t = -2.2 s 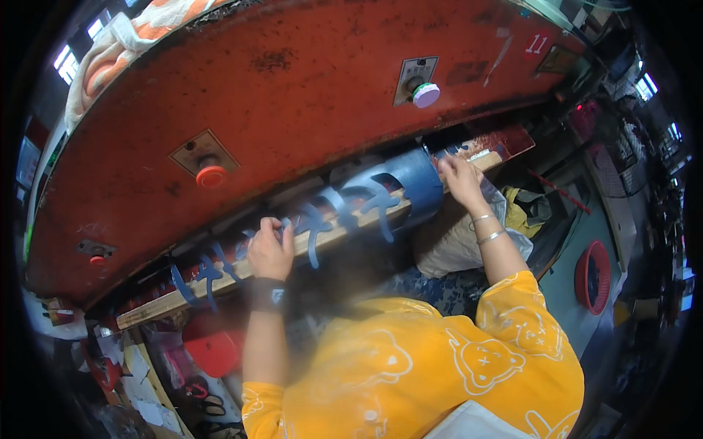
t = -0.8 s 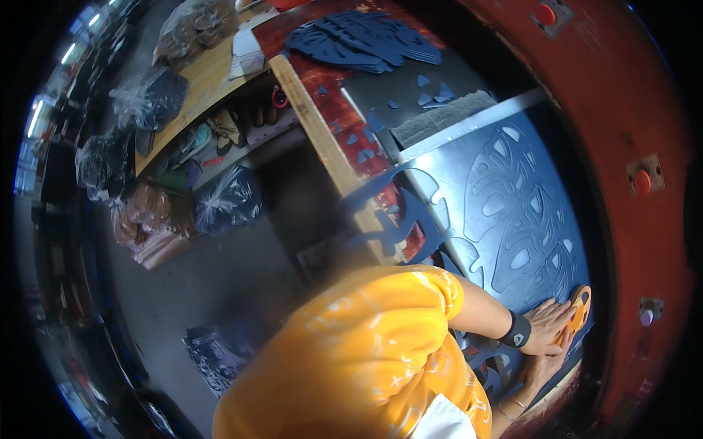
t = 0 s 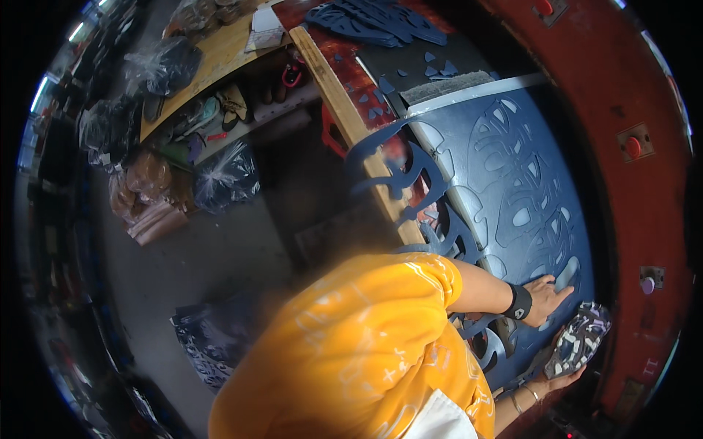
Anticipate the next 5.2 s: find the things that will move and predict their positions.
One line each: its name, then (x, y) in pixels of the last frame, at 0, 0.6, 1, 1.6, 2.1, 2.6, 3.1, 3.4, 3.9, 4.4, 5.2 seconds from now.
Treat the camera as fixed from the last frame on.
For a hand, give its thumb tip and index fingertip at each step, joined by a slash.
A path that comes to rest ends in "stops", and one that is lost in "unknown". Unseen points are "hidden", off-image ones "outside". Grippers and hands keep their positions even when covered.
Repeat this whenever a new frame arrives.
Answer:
orange shoe-shaped cutting die: (578, 340) (548, 366) (547, 373) stops
large blue sheet of material: (516, 214) (516, 214) (508, 260) (541, 278) (541, 298) (533, 287) (542, 268) (547, 277) (554, 278) (550, 282) (543, 253)
bunch of blue cut-out shoe pieces: hidden (547, 288) (547, 288) (534, 303) (558, 265) (592, 165) (515, 244) (510, 268) (536, 204) (546, 227) (508, 200)
left hand: (540, 319)/(566, 285) (390, 103)/(390, 83) (386, 100)/(390, 95) (534, 339)/(540, 342) (592, 275)/(592, 277) (614, 222)/(625, 218) (527, 280)/(557, 285) (499, 307)/(535, 322) (576, 239)/(580, 221) (574, 267)/(584, 251) (530, 223)/(555, 229)
right hand: (584, 353)/(586, 336) (526, 384)/(546, 379) (473, 398)/(488, 387) (522, 369)/(532, 363) (550, 320)/(559, 321) (507, 348)/(507, 346) (507, 334)/(498, 323) (519, 342)/(510, 333) (536, 338)/(541, 337) (553, 277)/(563, 282) (532, 286)/(539, 282)

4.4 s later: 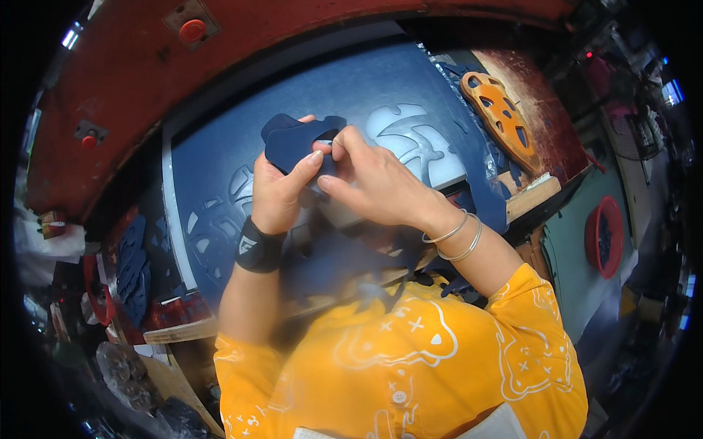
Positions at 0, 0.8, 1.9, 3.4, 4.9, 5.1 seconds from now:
large blue sheet of material: (335, 181) (303, 184) (271, 182) (221, 212) stops
bunch of blue cut-out shoe pieces: (299, 143) (267, 196) (168, 77) (215, 232) (185, 224) (194, 215)
left hand: (313, 146)/(305, 115) (260, 220)/(265, 183) (110, 78)/(116, 63) (208, 264)/(202, 232) (171, 244)/(153, 214) (175, 238)/(161, 209)
right hand: (327, 178)/(340, 154) (346, 196)/(344, 183) (300, 253)/(312, 231) (267, 279)/(241, 258) (182, 268)/(180, 234) (191, 255)/(186, 231)

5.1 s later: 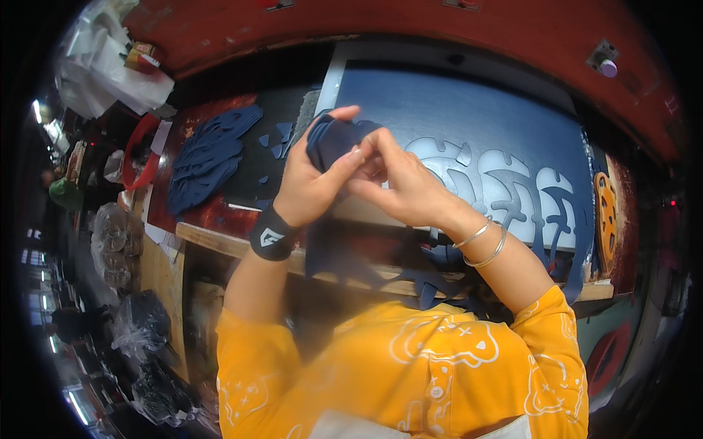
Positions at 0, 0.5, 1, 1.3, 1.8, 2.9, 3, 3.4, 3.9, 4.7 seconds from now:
orange shoe-shaped cutting die: (606, 219) (606, 219) (606, 219) (606, 219) (606, 219) (608, 213) (607, 209) (614, 204) (597, 263) (496, 101)
large blue sheet of material: (456, 165) (456, 165) (451, 162) (452, 149) (449, 148) (482, 183) (483, 181) (473, 176) (473, 176) (449, 173)
bunch of blue cut-out shoe pieces: (341, 143) (348, 128) (237, 50) (184, 61) (221, 122) hidden hidden hidden hidden hidden
left hand: (357, 155)/(353, 116) (359, 134)/(362, 100) (178, 32)/(196, 15) (144, 24)/(163, 7) (236, 98)/(211, 79) (330, 179)/(326, 154) (368, 175)/(369, 143) (400, 185)/(404, 143) (415, 180)/(412, 141) (348, 129)/(352, 109)
right hand: (355, 182)/(365, 155) (346, 176)/(360, 173) (404, 247)/(417, 246) (414, 254)/(422, 248) (486, 230)/(490, 226) (598, 269)/(611, 258) (596, 251)/(616, 233) (609, 220)/(617, 195) (616, 280)/(599, 247) (508, 168)/(510, 114)

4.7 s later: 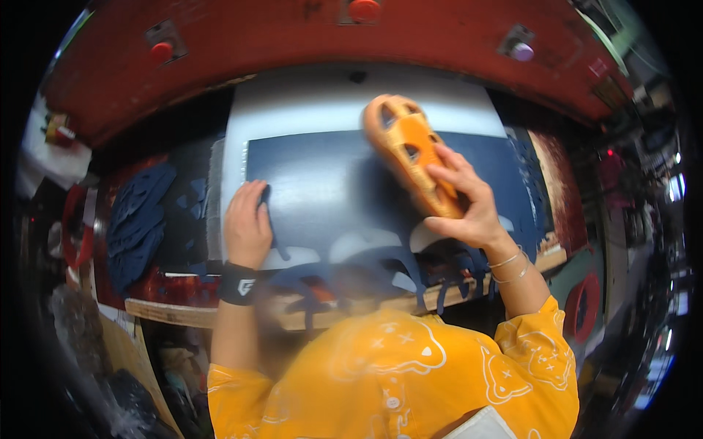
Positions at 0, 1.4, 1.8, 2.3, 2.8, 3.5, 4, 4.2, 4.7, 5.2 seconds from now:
orange shoe-shaped cutting die: (413, 156) (314, 177) (313, 182) (311, 183) (328, 191) (328, 191) (328, 191) (328, 191) (304, 258) (361, 261)
large blue sheet of material: (373, 209) (389, 212) stops
sliding press table with wooden edge and white board: (351, 203) (351, 203) (351, 203) (351, 203) (346, 220) (352, 209) (356, 211) (349, 229) (373, 287) (373, 287)
left hand: (263, 205)/(263, 182) (272, 204)/(248, 145) (270, 206)/(248, 145) (265, 204)/(241, 149) (342, 287)/(335, 285) (336, 257)/(322, 264) (336, 255)/(323, 263) (343, 291)/(331, 294) (310, 321)/(254, 296) (345, 330)/(300, 309)
right hand: (431, 224)/(429, 168) (392, 224)/(383, 179) (381, 225)/(379, 193) (401, 228)/(400, 184) (524, 173)/(552, 155) (463, 270)/(473, 251) (462, 273)/(474, 252) (473, 290)/(483, 279) (335, 321)/(307, 285) (387, 342)/(360, 291)

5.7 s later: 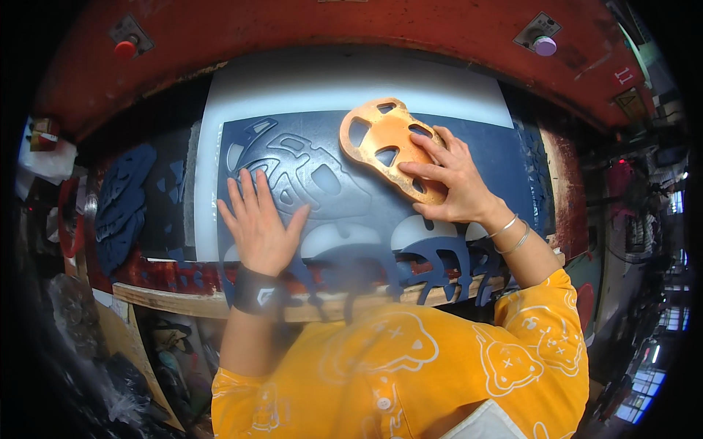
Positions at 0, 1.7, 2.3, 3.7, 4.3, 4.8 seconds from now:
orange shoe-shaped cutting die: (393, 149) (405, 162) (407, 162) (445, 208) stops
sliding press table with wooden edge and white board: (346, 198) (346, 198) (346, 198) (368, 222) (379, 226) (373, 221)
left hand: (302, 208)/(256, 172) (346, 117)/(352, 110) (342, 112)/(353, 105) (369, 275)/(357, 278) (364, 270)/(347, 275) (363, 270)/(344, 278)
right hand: (423, 202)/(403, 170) (452, 219)/(465, 172) (464, 220)/(475, 172) (556, 139)/(606, 137) (459, 274)/(466, 257) (490, 248)/(494, 232)

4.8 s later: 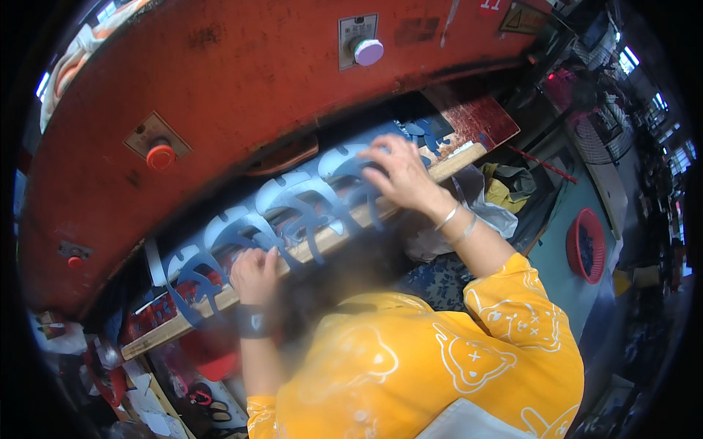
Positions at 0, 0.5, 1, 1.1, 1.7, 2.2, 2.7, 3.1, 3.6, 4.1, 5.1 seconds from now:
orange shoe-shaped cutting die: (283, 160) (234, 111) (226, 83) (229, 74) (231, 72) (268, 60) (294, 78) (298, 76) (289, 79) (262, 90) (280, 95)
large blue sheet of material: (297, 203) (297, 203) (297, 203) (297, 203) (297, 203) (282, 174) (286, 176) (291, 179) (286, 182) (266, 187) (266, 187)
sliding press table with wooden edge and white board: (297, 219) (280, 181) stops
left hand: (273, 251)/(264, 264) (190, 140)/(180, 132) (237, 133)/(215, 119) (233, 129)/(212, 114) (214, 101)/(204, 87) (193, 145)/(197, 135) (188, 150)/(197, 136) (170, 147)/(165, 136) (158, 143)/(150, 151) (248, 143)/(244, 125) (243, 134)/(229, 102)
right hand: (370, 178)/(365, 162) (276, 141)/(260, 102) (250, 102)/(239, 91) (251, 90)/(242, 83) (252, 84)/(243, 82) (302, 89)/(289, 66) (329, 110)/(308, 86) (334, 106)/(327, 73) (325, 110)/(317, 83) (304, 119)/(288, 92) (332, 116)/(333, 82)

